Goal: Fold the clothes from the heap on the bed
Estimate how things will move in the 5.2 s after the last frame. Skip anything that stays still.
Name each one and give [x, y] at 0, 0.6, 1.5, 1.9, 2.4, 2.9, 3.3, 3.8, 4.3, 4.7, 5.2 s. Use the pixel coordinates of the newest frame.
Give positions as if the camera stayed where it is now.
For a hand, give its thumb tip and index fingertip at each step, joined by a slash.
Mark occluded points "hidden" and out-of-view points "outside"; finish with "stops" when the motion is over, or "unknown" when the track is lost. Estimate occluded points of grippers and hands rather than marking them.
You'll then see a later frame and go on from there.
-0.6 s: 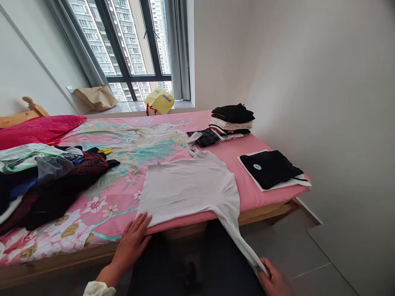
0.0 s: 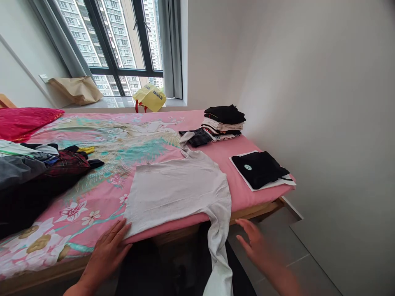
white long-sleeved shirt: [179, 191] [178, 189] [173, 179] [174, 179] [176, 180] [175, 178] [174, 182] [176, 185] stops
left hand: [129, 244]/[131, 225] [123, 244]/[130, 233] [129, 194]/[128, 201] [132, 198]/[127, 202] [134, 196]/[138, 188] [131, 195]/[127, 201] [131, 204]/[125, 212] [130, 207]/[128, 211] [128, 199]/[130, 200] [131, 199]/[128, 200] [129, 199]/[127, 196]
right hand: [239, 236]/[234, 225] [225, 240]/[216, 238] [213, 170]/[215, 172] [218, 181]/[218, 182] [215, 183]/[216, 183] [217, 179]/[219, 182] [220, 182]/[222, 185] [221, 187]/[225, 191] [222, 183]/[223, 187] [222, 183]/[223, 187] [222, 184]/[222, 182]

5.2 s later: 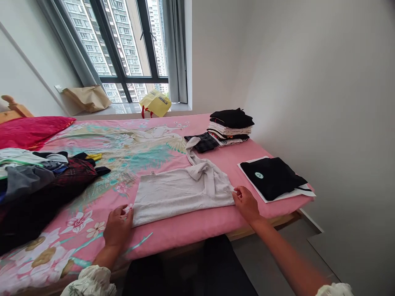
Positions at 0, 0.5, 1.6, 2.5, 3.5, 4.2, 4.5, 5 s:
left hand: [135, 209]/[133, 206] [153, 226]/[147, 211] [194, 171]/[192, 176] [198, 219]/[202, 216] [202, 237]/[202, 239] [187, 235]/[182, 227] [178, 223]/[182, 216] [180, 201]/[175, 192]
right hand: [232, 194]/[233, 192] [213, 212]/[210, 199] [210, 211]/[202, 201] [206, 202]/[206, 212] [207, 204]/[207, 212] [208, 205]/[207, 213] [207, 205]/[207, 215] [209, 211]/[204, 211]

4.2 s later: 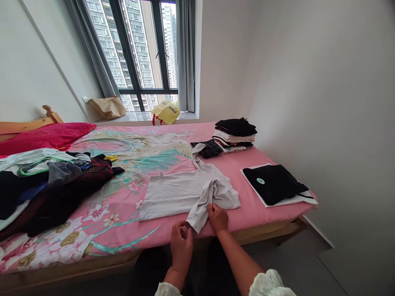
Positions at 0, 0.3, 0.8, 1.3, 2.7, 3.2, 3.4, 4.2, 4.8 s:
left hand: [191, 228]/[187, 221] [184, 218]/[187, 212] [186, 196]/[182, 190] [185, 159]/[191, 157] [155, 198]/[151, 200] [149, 195]/[146, 195] [151, 205]/[147, 202] [156, 198]/[150, 205] [155, 199]/[154, 204]
right hand: [211, 204]/[210, 213] [210, 204]/[210, 214] [212, 210]/[207, 210] [206, 209]/[202, 206] [201, 209]/[202, 200] [201, 208]/[202, 201] [201, 208]/[201, 201] [205, 204]/[205, 200] [209, 212]/[208, 211]

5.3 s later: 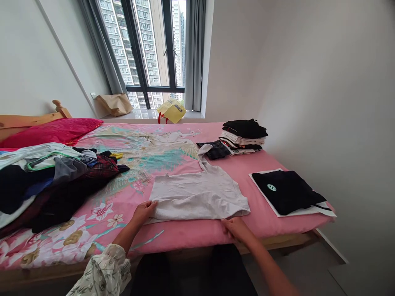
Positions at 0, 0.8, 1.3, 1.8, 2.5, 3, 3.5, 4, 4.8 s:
left hand: [158, 202]/[157, 208] [156, 197]/[155, 205] [166, 178]/[165, 184] [183, 154]/[179, 146] [186, 182]/[195, 177] [187, 154]/[188, 154] [210, 184]/[211, 185] [216, 199]/[217, 198] unknown
right hand: [223, 215]/[226, 226] [211, 210]/[208, 199] [238, 200]/[233, 197] [235, 200]/[231, 197] [232, 199]/[224, 192] [219, 206]/[211, 204] [231, 187]/[227, 182] [220, 175]/[219, 174] [217, 183]/[213, 180]

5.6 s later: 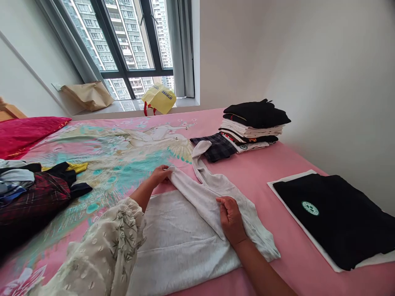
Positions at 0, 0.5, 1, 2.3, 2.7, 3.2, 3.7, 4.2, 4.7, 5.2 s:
white long-sleeved shirt: [194, 229] [191, 232] [193, 243] hidden [188, 285] [195, 249] [192, 260] outside [190, 288] [194, 278]
left hand: [174, 172]/[171, 171] [174, 176]/[170, 177] [168, 190]/[169, 181] unknown
right hand: [223, 206]/[216, 201] [221, 208]/[216, 205] [224, 209]/[224, 200] unknown

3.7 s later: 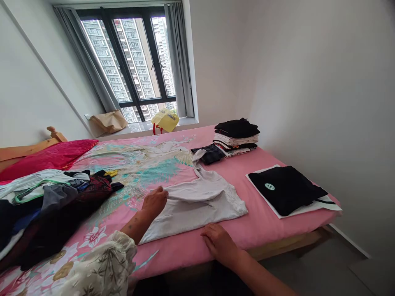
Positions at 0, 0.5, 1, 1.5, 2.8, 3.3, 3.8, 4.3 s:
left hand: [165, 197]/[169, 198] [179, 159]/[181, 158] [185, 159]/[188, 159] [170, 204]/[177, 200] [155, 221]/[151, 216] [157, 223]/[163, 217] [206, 194]/[204, 197] [205, 201]/[209, 199]
right hand: [206, 237]/[201, 238] [212, 213]/[207, 214] [213, 211]/[207, 207] [205, 219]/[203, 203] [225, 205]/[228, 212] [225, 207]/[227, 214] [225, 209]/[223, 205] [223, 207]/[216, 199]

